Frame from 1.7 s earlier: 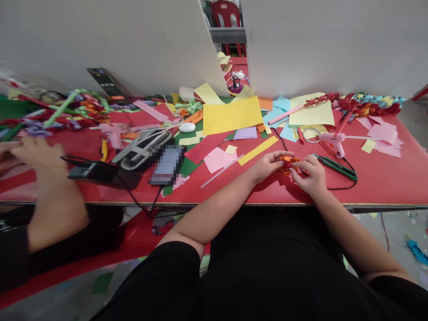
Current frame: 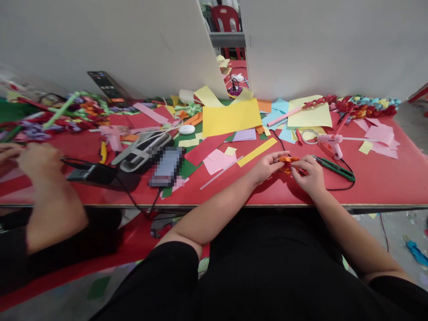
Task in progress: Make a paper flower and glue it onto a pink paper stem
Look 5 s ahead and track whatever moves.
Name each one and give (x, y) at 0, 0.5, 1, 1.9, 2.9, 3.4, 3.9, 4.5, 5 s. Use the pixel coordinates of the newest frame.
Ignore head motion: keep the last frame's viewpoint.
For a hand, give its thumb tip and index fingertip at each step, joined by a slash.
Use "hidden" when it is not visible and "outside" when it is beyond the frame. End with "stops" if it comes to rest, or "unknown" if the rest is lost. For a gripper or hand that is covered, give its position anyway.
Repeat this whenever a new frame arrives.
orange paper flower: (288, 164) (289, 163) (285, 166) (300, 158) (287, 176) (287, 176) (274, 172) (271, 170) (271, 170)
pink paper stem with paper chain: (283, 118) (283, 118) (283, 118) (283, 118) (268, 96) (223, 142) (249, 159) stops
pink hot glue gun: (330, 143) (330, 143) (330, 143) (330, 143) (330, 143) (330, 143) (330, 143) (330, 143) (339, 138)
left hand: (287, 164)/(290, 153) (287, 163)/(289, 154) (286, 161)/(289, 155) (290, 169)/(284, 173) (261, 108)/(261, 104) (227, 135)/(230, 139) (258, 142)/(262, 152) (258, 142)/(262, 147) (259, 145)/(262, 148)
right hand: (292, 167)/(289, 165) (296, 164)/(298, 159) (296, 164)/(295, 160) (299, 164)/(301, 162) (297, 174)/(292, 172) (297, 174)/(294, 173) (279, 163)/(278, 163) (336, 155)/(345, 162) (331, 142)/(334, 146)

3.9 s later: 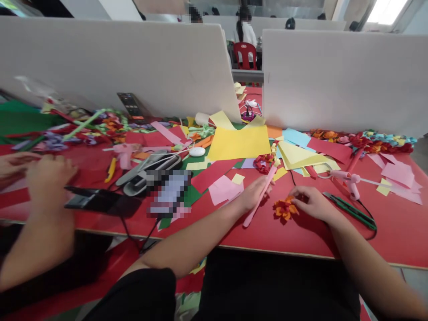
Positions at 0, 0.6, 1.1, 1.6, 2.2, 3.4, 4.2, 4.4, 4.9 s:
pink hot glue gun: (347, 181) (347, 181) (356, 176) (376, 174) (379, 164) (298, 178) (295, 180) stops
left hand: (271, 178)/(273, 186) (270, 177)/(273, 180) (271, 179)/(273, 181) (272, 181)/(274, 183) (274, 182)/(275, 184) (269, 175)/(274, 179) (272, 180)/(269, 178) stops
right hand: (291, 199)/(289, 199) (353, 196)/(364, 203) (346, 179)/(350, 182) (365, 175)/(362, 178) (381, 172)/(369, 173) (291, 185)/(294, 191) (288, 187)/(296, 193) stops

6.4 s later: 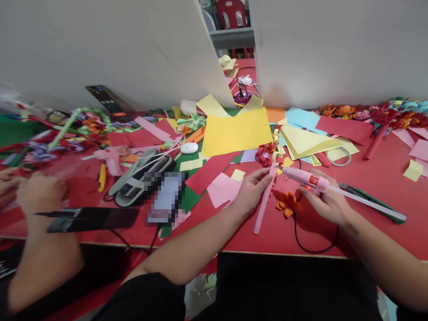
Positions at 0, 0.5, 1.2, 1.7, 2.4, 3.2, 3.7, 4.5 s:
right hand: (300, 186)/(310, 193) (299, 187)/(311, 193) (301, 187)/(312, 195) (298, 187)/(311, 194) (298, 186)/(308, 192) (306, 174)/(303, 182) (306, 176)/(303, 187) (304, 185)/(300, 187)

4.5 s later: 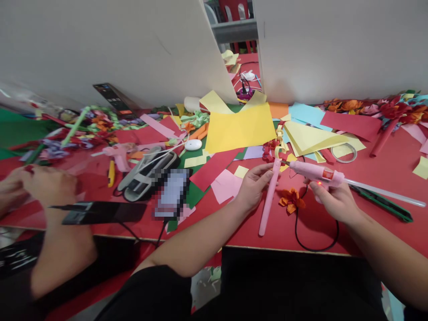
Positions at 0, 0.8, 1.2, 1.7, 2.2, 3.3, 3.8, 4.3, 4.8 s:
pink paper stem with paper chain: (270, 197) (270, 196) (270, 194) (271, 185) (264, 188) (266, 190) (272, 193) stops
pink hot glue gun: (318, 173) (317, 175) (317, 176) (365, 152) (385, 163) (375, 156) (378, 159) stops
left hand: (274, 171)/(276, 164) (274, 171)/(275, 164) (274, 170)/(275, 164) (266, 161)/(264, 159) (267, 161)/(265, 160) (273, 163)/(271, 162) (277, 166)/(274, 164) (279, 168)/(276, 165) (282, 171)/(278, 167)
right hand: (308, 181)/(304, 184) (303, 184)/(309, 188) (305, 182)/(310, 187) (352, 159)/(348, 169) (372, 169)/(373, 174) (368, 164)/(378, 169) (308, 204)/(298, 204) (296, 195)/(291, 197) (296, 195)/(292, 198)

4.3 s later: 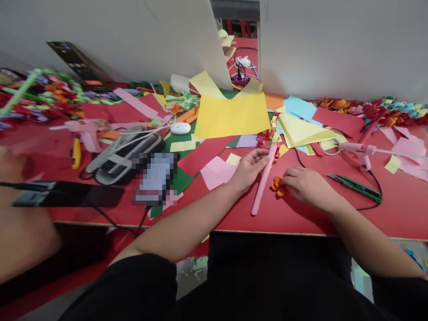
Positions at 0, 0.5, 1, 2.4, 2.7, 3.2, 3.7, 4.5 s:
orange paper flower: (279, 185) (278, 185) (303, 157) (290, 161) stops
pink paper stem with paper chain: (264, 179) (265, 180) (267, 183) (271, 191) (272, 193) stops
left hand: (273, 157)/(269, 155) (275, 160)/(271, 156) (275, 161)/(270, 158) (282, 175)/(276, 159) (284, 178)/(276, 161) (285, 180)/(277, 161) stops
right hand: (286, 184)/(281, 186) (286, 184)/(282, 187) (304, 159)/(302, 154) (293, 164)/(294, 165) (292, 165)/(293, 165) stops

